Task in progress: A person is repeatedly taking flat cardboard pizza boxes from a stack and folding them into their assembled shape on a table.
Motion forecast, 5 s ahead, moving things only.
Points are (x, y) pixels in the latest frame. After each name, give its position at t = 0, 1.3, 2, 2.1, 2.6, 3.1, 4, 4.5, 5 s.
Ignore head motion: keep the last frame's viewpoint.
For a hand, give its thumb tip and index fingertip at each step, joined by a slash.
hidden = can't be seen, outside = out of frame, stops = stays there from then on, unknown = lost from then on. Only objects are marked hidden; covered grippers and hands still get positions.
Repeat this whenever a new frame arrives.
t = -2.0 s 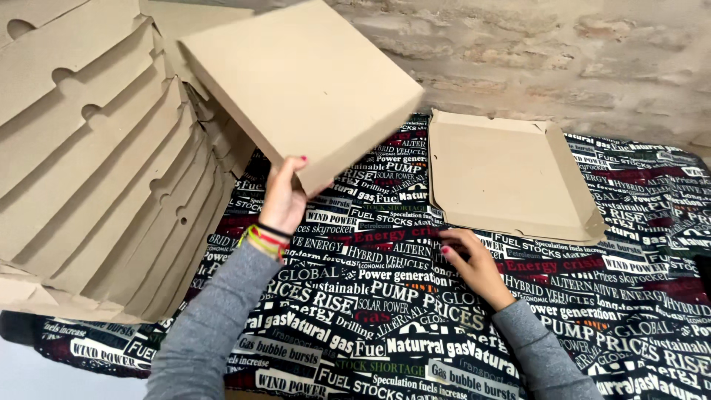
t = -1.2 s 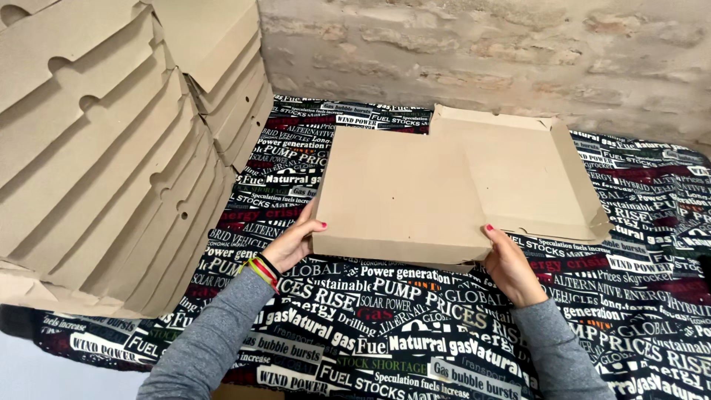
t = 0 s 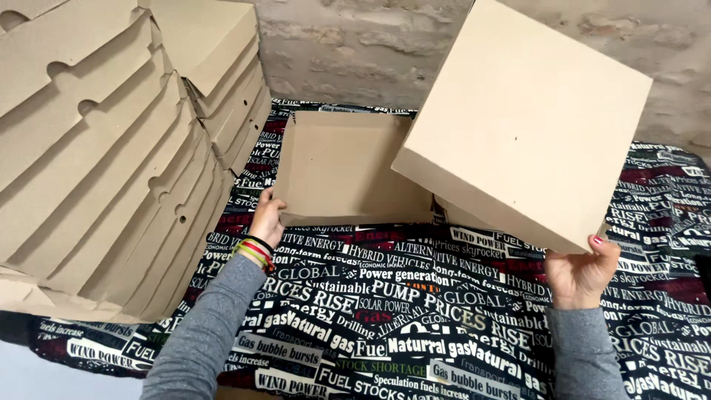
cardboard pizza box lid: (527, 122) (425, 306) (394, 301) (394, 301) (397, 309) (395, 278) (387, 297) (396, 313) (401, 321)
cardboard pizza box base tray: (350, 169) (341, 148) stops
left hand: (284, 204)/(282, 184) (349, 225)/(350, 233) (324, 215)/(321, 186) (319, 202)/(319, 186) (338, 222)/(333, 201) (306, 215)/(303, 192) (324, 206)/(326, 180) (337, 225)/(334, 211) (348, 235)/(349, 221)
right hand: (587, 238)/(591, 196) (522, 221)/(482, 221) (484, 248)/(481, 232) (484, 246)/(477, 237) (482, 249)/(474, 228) (482, 252)/(490, 213) (495, 228)/(486, 226) (482, 248)/(481, 238) (475, 253)/(482, 249)

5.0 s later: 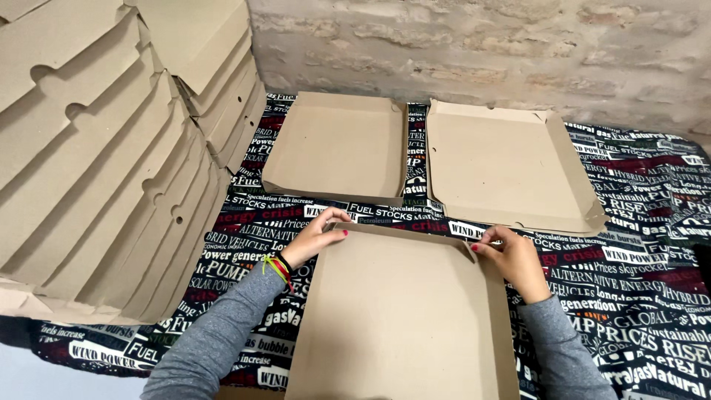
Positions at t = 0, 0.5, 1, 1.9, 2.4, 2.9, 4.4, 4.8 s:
cardboard pizza box lid: (402, 317) (400, 302) (422, 246) (397, 310) (400, 304) (417, 287) (517, 157) (511, 163)
left hand: (348, 231)/(349, 216) (329, 214)/(335, 204) (304, 189)/(320, 199) (338, 216)/(347, 205) (331, 209)/(327, 199) (333, 193)/(334, 185) (378, 243)/(391, 237) (379, 243)/(391, 238)
right hand: (476, 248)/(483, 243) (498, 227)/(498, 218) (531, 225)/(524, 218) (479, 240)/(476, 230) (497, 228)/(499, 219) (518, 337)/(511, 320) (543, 200)/(551, 202) (548, 200)/(560, 208)

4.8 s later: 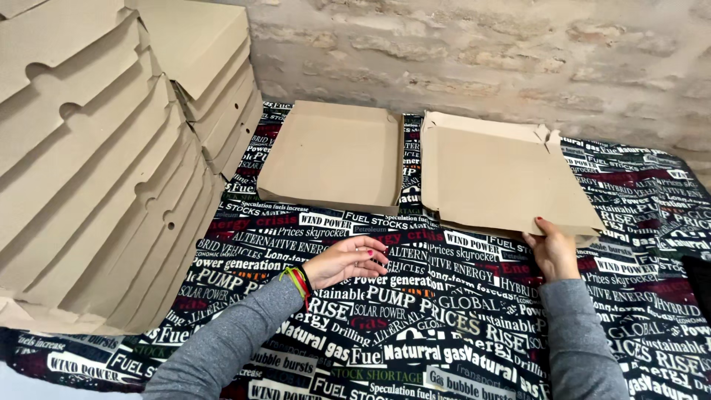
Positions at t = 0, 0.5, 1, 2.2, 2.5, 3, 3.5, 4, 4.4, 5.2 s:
cardboard pizza box base tray: (334, 154) (334, 154) (334, 154) (345, 227) (368, 270) (375, 279) (377, 279) (378, 279) (380, 279) (392, 303)
left hand: (373, 253)/(385, 247) (373, 253)/(386, 250) (374, 254)/(386, 249) (406, 309)/(413, 286) (374, 264)/(377, 239) (338, 218)/(339, 180) (334, 215)/(330, 179) (334, 215)/(330, 181) (329, 213)/(330, 185) (339, 205)/(344, 204)
right hand: (538, 212)/(549, 220) (550, 216)/(609, 226) (518, 223)/(549, 213) (447, 248)/(441, 240) (478, 240)/(461, 228) (480, 230)/(471, 225) (486, 234)/(466, 230) (483, 239)/(464, 230) (488, 237)/(483, 222) (466, 238)/(461, 231)

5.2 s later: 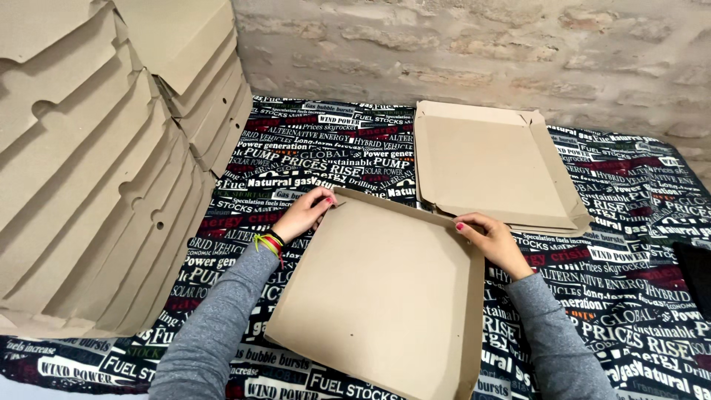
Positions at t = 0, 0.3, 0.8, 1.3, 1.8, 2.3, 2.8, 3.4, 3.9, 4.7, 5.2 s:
cardboard pizza box base tray: (383, 294) (384, 297) (390, 301) (391, 312) (395, 316) (397, 319) (395, 312) (398, 295) (382, 282) (388, 250) (385, 306)
left hand: (330, 197)/(335, 196) (331, 198)/(341, 189) (328, 199)/(338, 185) (328, 216)/(335, 202) (334, 233)/(337, 221) (327, 230)/(326, 226) (334, 211)/(335, 206) (338, 205)/(339, 196) (319, 188)/(321, 185) (265, 160)/(292, 166) (335, 210)/(343, 200)
right hand: (457, 228)/(452, 221) (453, 233)/(449, 221) (461, 231)/(455, 220) (452, 237)/(444, 230) (451, 237)/(443, 231) (451, 240)/(441, 235) (466, 242)/(461, 242) (480, 230)/(473, 227) (494, 211)/(488, 203) (500, 208)/(498, 198) (468, 209)/(456, 209)

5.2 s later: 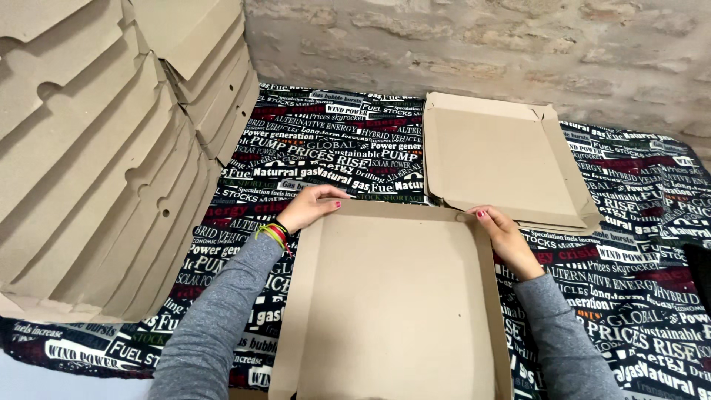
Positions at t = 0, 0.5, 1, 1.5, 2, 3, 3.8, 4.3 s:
cardboard pizza box base tray: (391, 302) (392, 302) (392, 303) (390, 305) (406, 231) (469, 164) (504, 162) (505, 156)
left hand: (342, 204)/(350, 193) (342, 203)/(349, 193) (343, 204)/(347, 195) (345, 210)/(347, 201) (307, 177)/(304, 168) (370, 211)/(366, 182) (384, 231)/(391, 210) (385, 232)/(394, 216)
right hand: (479, 207)/(465, 206) (482, 219)/(471, 209) (471, 222)/(473, 219) (473, 215)/(481, 215) (508, 221)/(505, 204) (546, 219)/(546, 217) (530, 206)/(534, 210) (527, 204)/(522, 212)

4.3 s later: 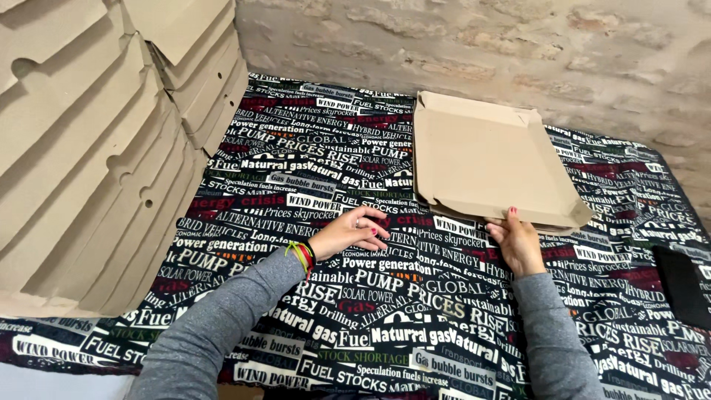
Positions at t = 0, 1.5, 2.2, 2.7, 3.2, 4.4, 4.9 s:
left hand: (377, 231)/(386, 215) (297, 136)/(307, 125) outside unknown
right hand: (513, 206)/(508, 214) (440, 220)/(445, 200) (443, 219)/(445, 200) (440, 215)/(442, 197) (447, 217)/(450, 196) (489, 226)/(469, 239) (521, 221)/(479, 207)

